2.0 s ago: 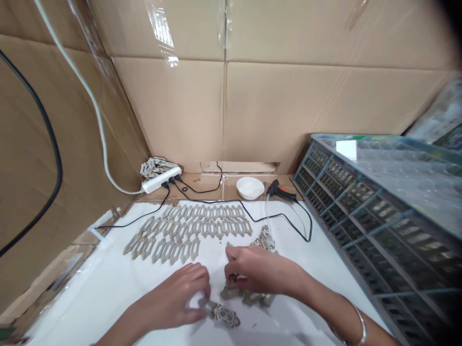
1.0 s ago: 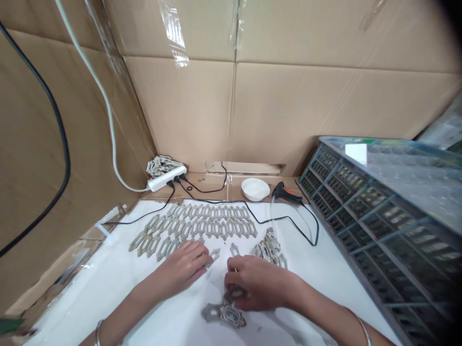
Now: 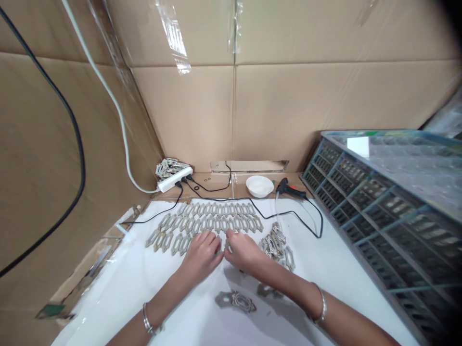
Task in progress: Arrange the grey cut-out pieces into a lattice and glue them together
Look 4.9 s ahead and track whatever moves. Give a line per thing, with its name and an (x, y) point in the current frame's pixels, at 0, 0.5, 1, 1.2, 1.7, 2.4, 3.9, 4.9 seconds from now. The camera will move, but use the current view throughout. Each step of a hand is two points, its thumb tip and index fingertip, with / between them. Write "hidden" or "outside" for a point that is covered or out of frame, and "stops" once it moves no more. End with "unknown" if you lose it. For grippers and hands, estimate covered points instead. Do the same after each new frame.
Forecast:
grey hexagonal cut-out piece: (234, 250) (230, 252) (225, 248) stops
grey hexagonal cut-out piece: hidden hidden hidden (244, 248) (238, 247) (233, 248) stops
grey hexagonal cut-out piece: (244, 267) (249, 269) (249, 269) (249, 269) (249, 269) (243, 271) (241, 244) (241, 244)
left hand: (221, 251)/(218, 253) (219, 256)/(218, 249) (218, 254)/(218, 247) (222, 256)/(224, 247) (223, 259)/(228, 252) stops
right hand: (230, 249)/(229, 242) (239, 259)/(231, 253) (233, 245)/(227, 246) (242, 236)/(244, 241) (237, 249)/(241, 247) (246, 271)/(244, 271) (263, 247)/(255, 245) (262, 244)/(262, 250)

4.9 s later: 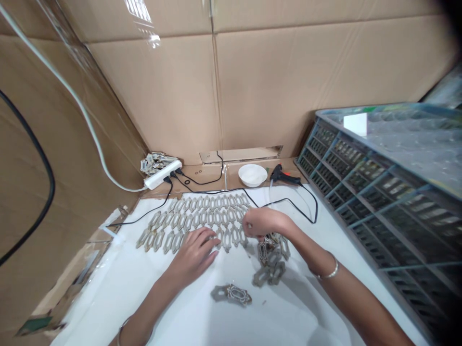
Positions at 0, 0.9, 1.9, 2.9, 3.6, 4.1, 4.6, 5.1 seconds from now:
grey hexagonal cut-out piece: hidden (254, 248) (249, 231) stops
grey hexagonal cut-out piece: hidden hidden hidden hidden (269, 228) (259, 235) stops
left hand: (215, 250)/(220, 243) (214, 253)/(221, 246) (216, 254)/(221, 248) (214, 249)/(221, 244) (214, 250)/(220, 245) (213, 250)/(220, 243) (207, 244)/(215, 241) (235, 310)/(238, 279)
right hand: (255, 234)/(256, 241) (264, 245)/(263, 247) (254, 232)/(252, 236) (285, 238)/(273, 235) (277, 221)/(271, 222) (269, 224)/(265, 226) (284, 227)/(271, 228) (289, 237)/(276, 232)

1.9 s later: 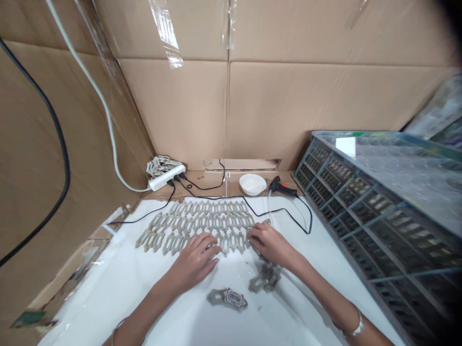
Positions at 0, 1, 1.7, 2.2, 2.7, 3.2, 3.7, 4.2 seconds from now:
ornate silver-patterned cut-out piece: (234, 299) (234, 299) (234, 299) (234, 299) (234, 299) (234, 299) (235, 296) (235, 287)
grey hexagonal cut-out piece: hidden hidden (267, 235) (257, 241) stops
left hand: (215, 257)/(221, 251) (214, 253)/(220, 248) (214, 253)/(220, 248) (213, 253)/(220, 247) (208, 247)/(216, 244) (232, 312)/(236, 282) (234, 298)/(238, 291) (234, 289)/(237, 282)
right hand: (253, 238)/(250, 242) (281, 246)/(270, 243) (274, 229)/(269, 229) (267, 231)/(263, 233) (281, 235)/(268, 235) (285, 245)/(273, 239) (274, 230)/(273, 236) (273, 225)/(265, 225)

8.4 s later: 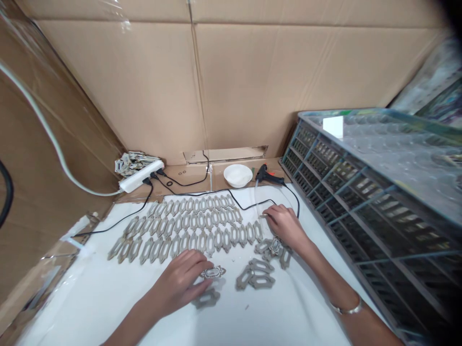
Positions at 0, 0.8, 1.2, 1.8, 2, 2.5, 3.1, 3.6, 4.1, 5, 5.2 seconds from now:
ornate silver-patterned cut-out piece: (212, 273) (213, 273) (213, 273) (214, 273) (213, 273) (213, 272) (212, 270) (211, 270) (193, 247) hidden hidden
left hand: (209, 278)/(214, 268) (209, 278)/(214, 267) (211, 278)/(214, 268) (210, 278)/(214, 269) (211, 278)/(214, 268) (210, 276)/(214, 267) (208, 275)/(214, 266) (207, 273)/(212, 266) (189, 253)/(193, 242) (95, 278)/(95, 282) (91, 279)/(93, 284)
right hand: (270, 216)/(264, 216) (255, 216)/(248, 213) (252, 214)/(247, 212) (250, 213)/(247, 214) (250, 213)/(246, 214) (254, 210)/(250, 213) (256, 220)/(254, 217) (257, 215)/(252, 210) (259, 214)/(254, 214) (264, 215)/(259, 215) (265, 215)/(259, 216)

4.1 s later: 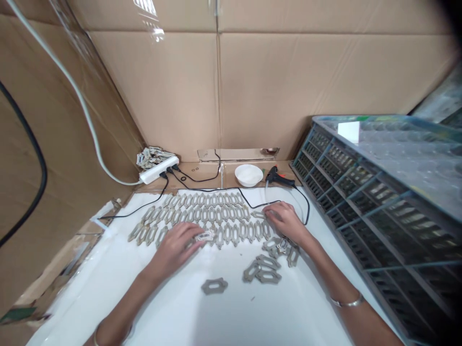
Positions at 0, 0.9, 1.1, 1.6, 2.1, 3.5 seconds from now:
grey hexagonal cut-out piece: hidden (120, 253) (121, 255) (123, 255) (122, 257) (133, 260)
left hand: (201, 242)/(205, 232) (118, 255)/(116, 260) (114, 256)/(115, 262) (128, 256)/(122, 256) (125, 259)/(121, 257) (126, 237)/(118, 250)

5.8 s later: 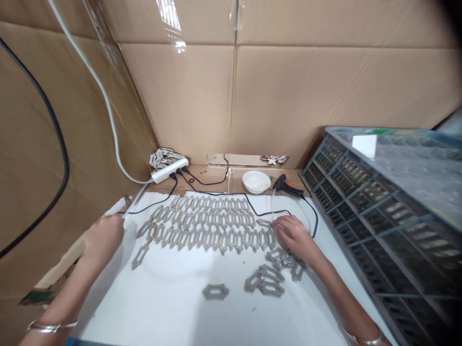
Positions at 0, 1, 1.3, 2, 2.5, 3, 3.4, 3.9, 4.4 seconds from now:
grey hexagonal cut-out piece: (215, 291) (215, 291) (223, 290) (173, 255) (150, 258) stops
grey hexagonal cut-out piece: (253, 281) (253, 281) (253, 281) (253, 281) (253, 281) (251, 280) (231, 275) (157, 262) (151, 257)
grey hexagonal cut-out piece: hidden hidden hidden (267, 269) (265, 272) (263, 269) (256, 265) (192, 270) (169, 258)
right hand: (279, 227)/(272, 227) (279, 226)/(273, 228) (274, 240)/(273, 244) (278, 271)/(279, 273) (274, 271)/(280, 277) (277, 277)/(273, 276) (264, 271)/(259, 273) (203, 287)/(193, 282) (218, 268)/(213, 267)

